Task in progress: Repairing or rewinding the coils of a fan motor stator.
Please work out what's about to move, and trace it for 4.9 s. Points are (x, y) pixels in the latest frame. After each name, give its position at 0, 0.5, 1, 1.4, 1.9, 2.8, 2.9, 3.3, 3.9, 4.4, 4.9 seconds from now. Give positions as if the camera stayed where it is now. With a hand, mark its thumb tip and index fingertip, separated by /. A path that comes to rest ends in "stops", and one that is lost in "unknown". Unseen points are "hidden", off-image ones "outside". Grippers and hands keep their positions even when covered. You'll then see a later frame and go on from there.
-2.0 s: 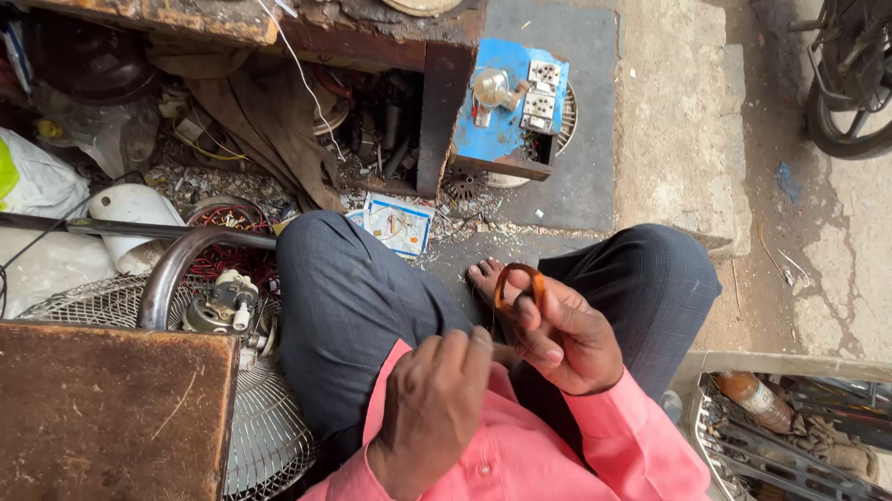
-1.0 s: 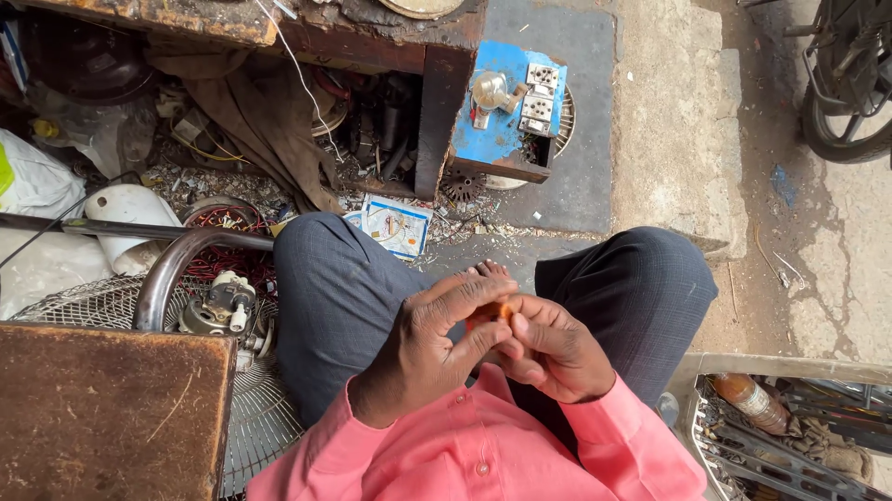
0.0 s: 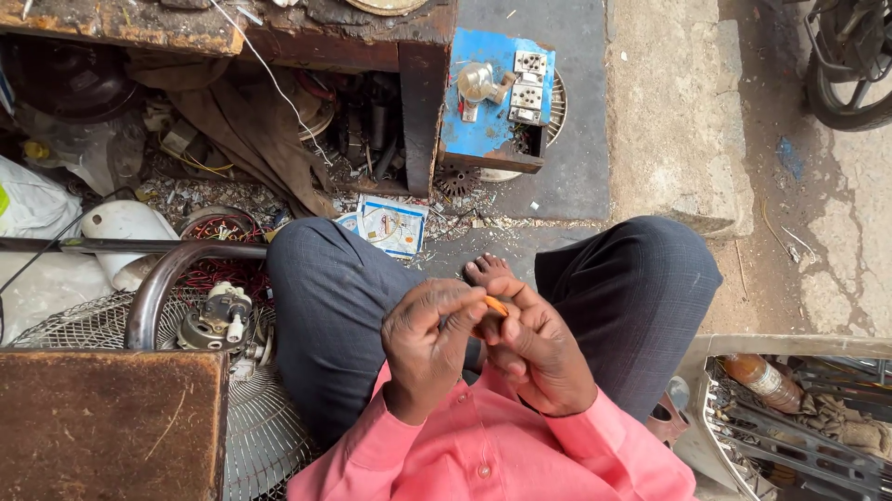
copper wire coil: (493, 308) (485, 339) (486, 324) (483, 321) (483, 339) (490, 338) (491, 342) (476, 353) (459, 382) (398, 390) (304, 299)
left hand: (479, 303)/(475, 294) (480, 350)/(488, 302) (460, 313)/(461, 284) (454, 312)/(451, 291) (376, 339)/(400, 275) (475, 333)/(483, 320) (478, 337)/(485, 324) (464, 357)/(481, 312) (438, 394)/(441, 354) (381, 404)/(384, 386) (296, 276)/(307, 277)
right hand: (513, 323)/(494, 291) (513, 342)/(511, 331) (516, 325)/(503, 317) (514, 326)/(496, 301) (514, 333)/(520, 332) (494, 352)/(482, 343) (501, 355)/(487, 347) (497, 369)/(480, 368) (487, 373)/(475, 392) (419, 388)/(406, 399) (361, 305)/(355, 299)

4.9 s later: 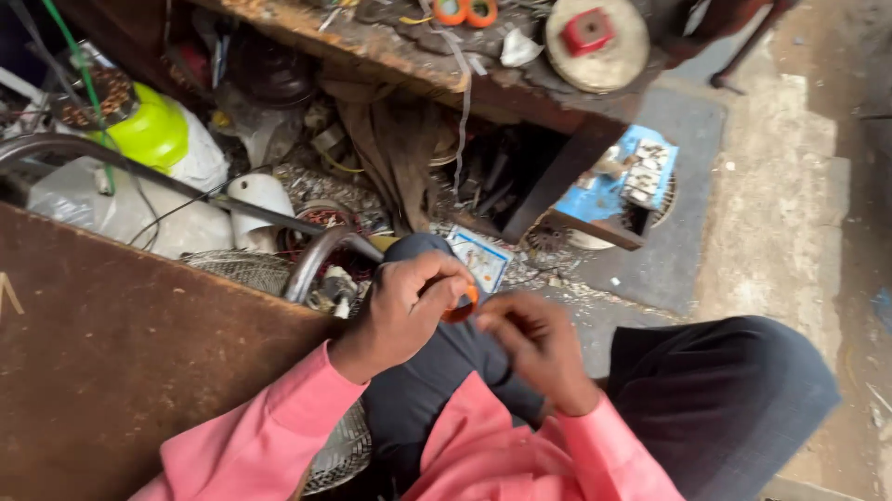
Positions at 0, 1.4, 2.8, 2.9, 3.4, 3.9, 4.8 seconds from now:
copper wire coil: (459, 302) (488, 318) (534, 303) (541, 300) (535, 303) (552, 306) (596, 287)
left hand: (460, 281)/(465, 284) (478, 297)/(487, 303) (483, 284)/(475, 264) (487, 304)/(494, 244) (505, 260)/(506, 251) (500, 185)/(505, 171) (548, 340)/(542, 338)
right hand: (488, 323)/(484, 316) (515, 318)/(483, 333) (569, 322)/(544, 335) (576, 318)/(556, 332) (572, 320)/(554, 334) (583, 323)/(573, 329) (627, 300)/(618, 313)

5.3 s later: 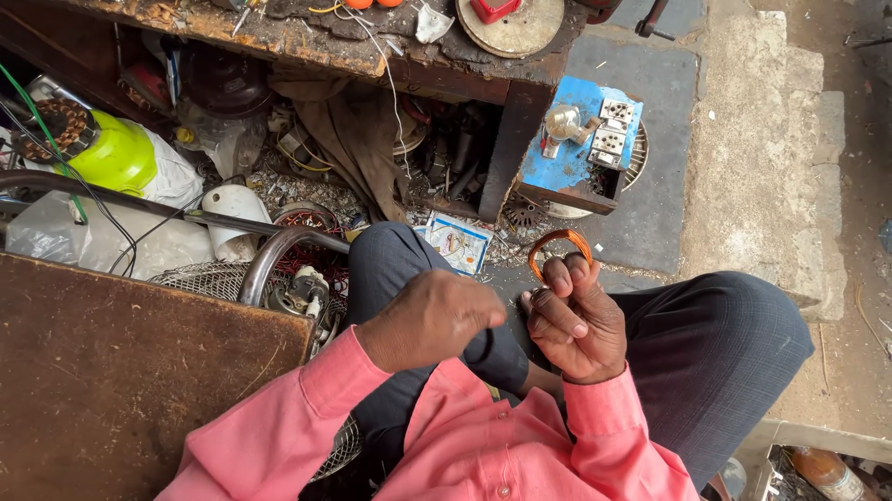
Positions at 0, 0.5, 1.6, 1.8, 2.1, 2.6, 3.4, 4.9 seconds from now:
copper wire coil: (560, 255) (519, 289) (544, 255) (537, 257) (500, 269) (505, 256) (527, 256) (505, 253)
left hand: (501, 314)/(497, 317) (501, 293)/(520, 237) (507, 310)/(522, 287) (487, 268)/(474, 275) (485, 237)/(476, 254) (510, 299)/(516, 275) (472, 259)/(468, 261) (508, 306)/(508, 271)
right hand: (588, 269)/(581, 278) (556, 299)/(543, 313) (580, 259)/(566, 270) (574, 263)/(557, 273) (530, 280)/(510, 292) (530, 271)/(511, 274) (562, 271)/(546, 278) (529, 266)/(509, 276)

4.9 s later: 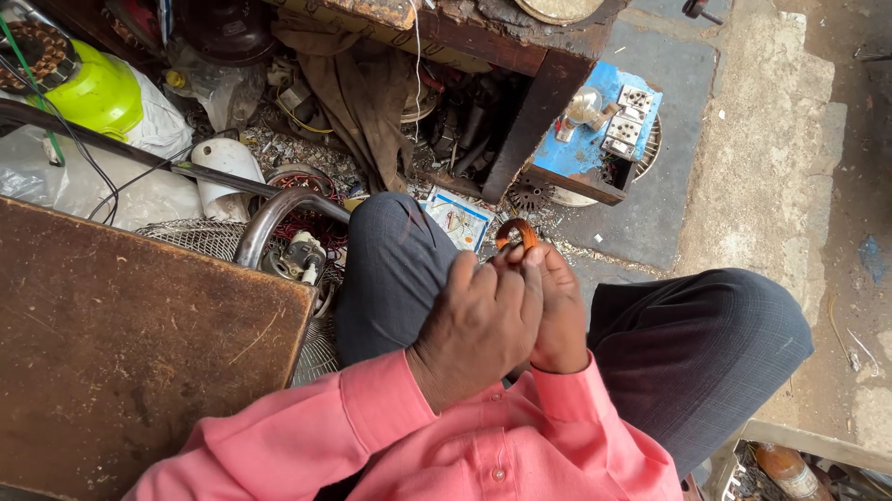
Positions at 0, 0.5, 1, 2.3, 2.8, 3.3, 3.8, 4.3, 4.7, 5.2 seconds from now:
copper wire coil: (516, 238) (556, 234) (539, 257) (531, 254) (518, 252) (516, 244) (542, 248) (532, 307) (478, 290) (418, 270)
left hand: (523, 292)/(526, 256) (515, 336)/(506, 312) (489, 250)/(494, 257) (496, 229)/(487, 234) (490, 225)/(477, 230) (532, 262)/(520, 261) (534, 347)/(539, 310) (517, 313)/(544, 284) (504, 306)/(520, 291) (405, 251)/(434, 242)
right hand: (540, 253)/(518, 261) (594, 238)/(576, 251) (580, 254)/(567, 276) (573, 258)/(555, 276) (550, 260)/(530, 279) (538, 263)/(517, 263) (577, 257)/(557, 272) (553, 304)/(529, 318) (529, 306)/(509, 324) (474, 272)/(474, 245)

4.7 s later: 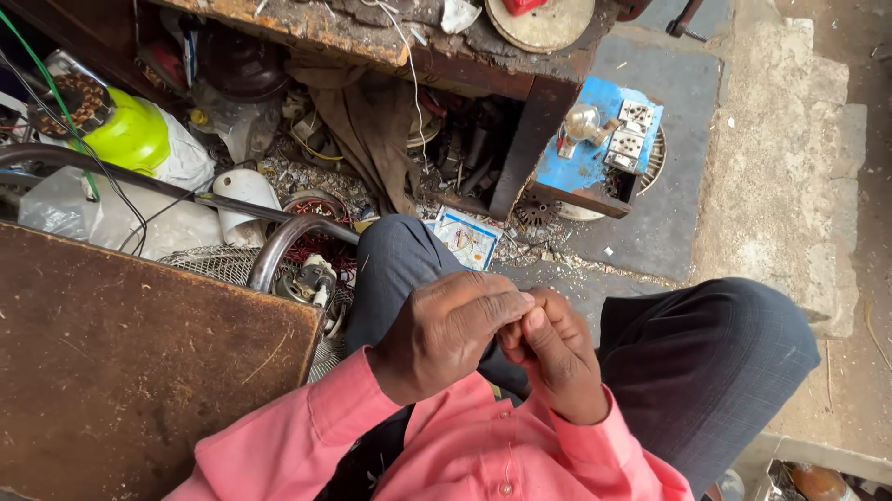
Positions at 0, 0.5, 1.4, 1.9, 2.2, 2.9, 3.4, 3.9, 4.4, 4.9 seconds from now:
copper wire coil: (486, 298) (428, 281) (390, 208) (403, 229) (398, 219) (387, 189) (403, 187) (404, 182) (400, 179) (398, 141)
strand of white thread: (415, 89) (415, 89) (407, 100) (375, 80) (431, 64) (424, 52) (419, 60) (413, 55) (415, 55) (417, 48)
left hand: (509, 314)/(524, 298) (416, 263)/(442, 254) (392, 184)/(399, 177) (411, 207)/(422, 204) (407, 199)/(418, 196) (387, 173)/(397, 160) (396, 173)/(415, 157) (392, 171)/(413, 154) (384, 165)/(403, 142) (401, 161)/(394, 154)
right hand: (537, 314)/(518, 331) (484, 281)/(484, 256) (435, 54)/(430, 86) (433, 144)/(409, 114) (418, 175)/(396, 186) (446, 133)/(431, 119) (428, 170)/(421, 168) (428, 167)/(412, 158) (419, 163)/(418, 155) (423, 150)/(426, 142)

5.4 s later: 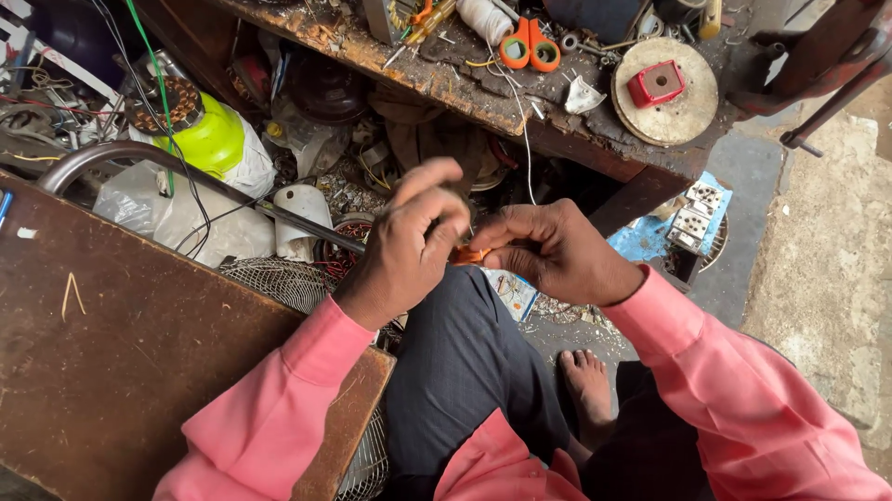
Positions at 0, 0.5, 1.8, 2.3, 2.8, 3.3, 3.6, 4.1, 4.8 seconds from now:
copper wire coil: (470, 255) (480, 208) (474, 244) (473, 251) (476, 231) (472, 227) (477, 225) (458, 234) (474, 232)
spool of white thread: (485, 17) (485, 17) (485, 17) (459, 41) (472, 27) (475, 28) (457, 41) (468, 37) (412, 130)
strand of white thread: (528, 160) (509, 144) (530, 148) (506, 148) (505, 145) (503, 143) (491, 149) (500, 160) (482, 181)
left hand: (457, 219)/(454, 219) (473, 231)/(482, 195) (477, 220)/(476, 214) (477, 203)/(471, 199) (472, 208)/(457, 181) (468, 203)/(461, 182) (478, 210)/(482, 195) (454, 195)/(458, 196) (475, 215)/(471, 214)
right hand: (486, 263)/(473, 247) (513, 218)/(495, 207) (494, 243)/(488, 229) (479, 230)/(479, 219) (488, 211)/(489, 207) (487, 214)/(483, 214) (498, 206)/(487, 207) (498, 230)/(484, 218) (493, 216)/(484, 218)

